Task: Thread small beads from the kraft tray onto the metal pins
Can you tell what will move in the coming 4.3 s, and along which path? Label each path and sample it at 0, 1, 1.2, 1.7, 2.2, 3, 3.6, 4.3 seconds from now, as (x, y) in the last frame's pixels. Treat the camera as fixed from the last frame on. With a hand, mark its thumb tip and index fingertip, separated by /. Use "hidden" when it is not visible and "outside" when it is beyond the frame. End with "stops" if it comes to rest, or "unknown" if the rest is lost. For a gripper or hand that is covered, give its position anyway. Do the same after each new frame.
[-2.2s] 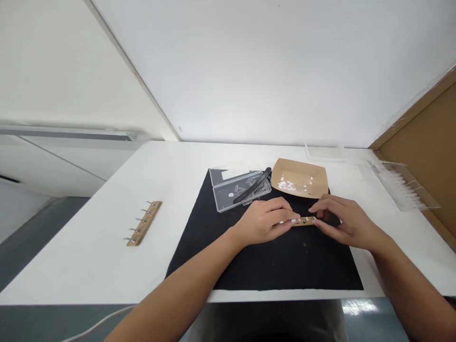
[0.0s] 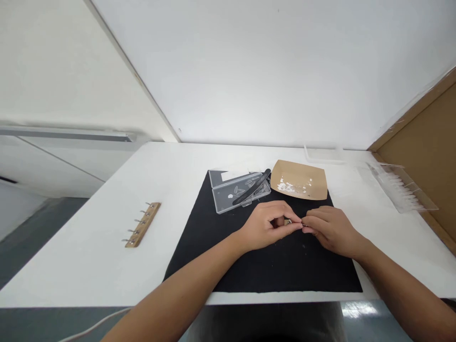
kraft paper tray: (299, 180) (298, 180) (298, 180) (298, 180) (297, 183) (296, 195) stops
small metal pin with white tip: (302, 223) (297, 212) (298, 213) (296, 218) (295, 218) (287, 204) (286, 202) (300, 210)
left hand: (302, 227)/(302, 225) (292, 215)/(292, 215) (291, 216)/(292, 216) (291, 222)/(294, 219) (290, 220)/(294, 219) (282, 207)/(284, 204) (282, 206)/(284, 204) (296, 210)/(303, 207)
right hand: (302, 227)/(303, 229) (314, 201)/(311, 194) (314, 201)/(312, 193) (310, 203)/(308, 196) (311, 201)/(308, 201) (314, 215)/(311, 215) (317, 213)/(312, 213) (303, 213)/(301, 207)

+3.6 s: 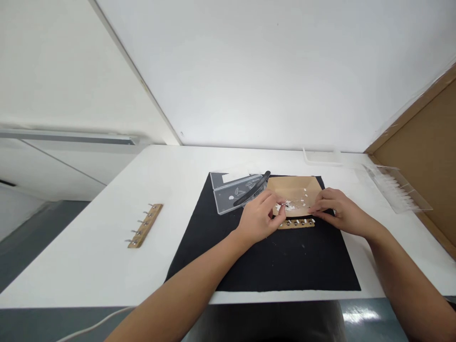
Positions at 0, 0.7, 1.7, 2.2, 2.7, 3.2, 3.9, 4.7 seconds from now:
small metal pin with white tip: (286, 203) (299, 210) (299, 209) (298, 211) (298, 215) (296, 216) (294, 220) (299, 219)
left hand: (281, 207)/(284, 205) (296, 210)/(302, 207) (295, 211)/(301, 209) (293, 213)/(297, 211) (297, 216)/(299, 217) (295, 217)/(297, 216) (288, 222)/(286, 225) (298, 222)/(300, 219)
right hand: (316, 214)/(311, 214) (302, 214)/(300, 208) (302, 212)/(300, 214) (300, 215)/(300, 218) (300, 218)/(302, 223) (300, 218)/(300, 221) (296, 222)/(297, 224) (302, 220)/(301, 223)

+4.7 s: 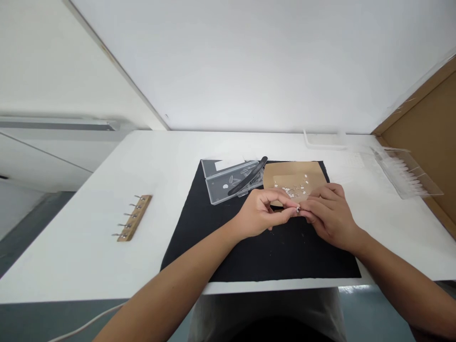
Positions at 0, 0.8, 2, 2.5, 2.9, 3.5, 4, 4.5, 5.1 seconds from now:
left hand: (297, 213)/(299, 209) (293, 218)/(297, 219) (300, 215)/(301, 210) (295, 207)/(298, 205) (293, 207)/(291, 205) (293, 214)/(284, 212) (295, 218)/(284, 213) (301, 212)/(290, 214) (292, 221)/(290, 214)

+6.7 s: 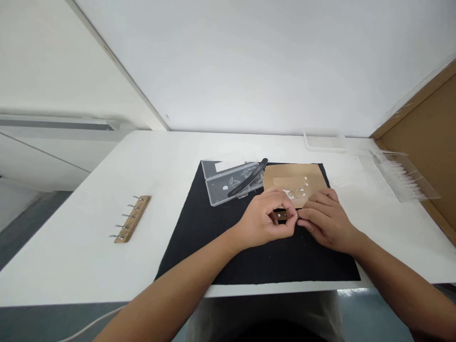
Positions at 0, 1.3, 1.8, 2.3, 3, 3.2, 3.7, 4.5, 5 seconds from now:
left hand: (293, 220)/(294, 220) (295, 214)/(302, 212) (293, 215)/(298, 217) (295, 215)/(297, 216) (292, 222)/(289, 215) (292, 222)/(288, 216) (295, 223)/(295, 215) (291, 218)/(293, 216) (291, 214)/(293, 220)
right hand: (299, 220)/(299, 220) (302, 209)/(301, 210) (309, 206)/(301, 209) (309, 204)/(302, 208) (305, 207)/(298, 209) (305, 207)/(298, 209) (303, 206)/(300, 209) (299, 212)/(297, 212) (298, 211)/(296, 213)

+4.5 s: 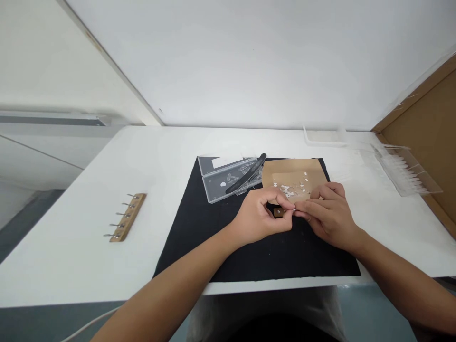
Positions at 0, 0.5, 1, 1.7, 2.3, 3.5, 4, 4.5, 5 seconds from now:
left hand: (291, 215)/(292, 212) (290, 210)/(292, 217) (292, 206)/(299, 203) (288, 209)/(290, 212) (293, 210)/(297, 206) (298, 210)/(297, 205) (299, 220)/(299, 216) (300, 219)/(300, 218) (297, 209)/(294, 210)

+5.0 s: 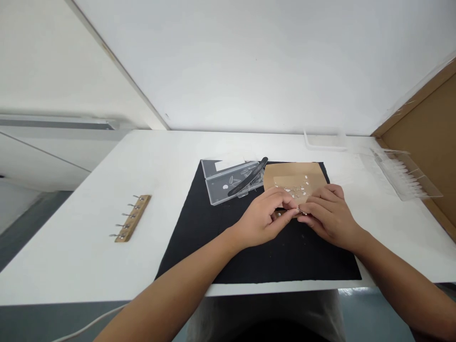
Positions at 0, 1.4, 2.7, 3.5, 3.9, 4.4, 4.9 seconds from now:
small metal pin with white tip: (299, 211) (302, 213) (301, 205) stops
left hand: (298, 212)/(295, 213) (298, 218)/(299, 215) (297, 210)/(303, 206) (296, 205)/(302, 202) (296, 206)/(302, 204) stops
right hand: (299, 214)/(301, 215) (304, 214)/(301, 213) (305, 208)/(304, 212) stops

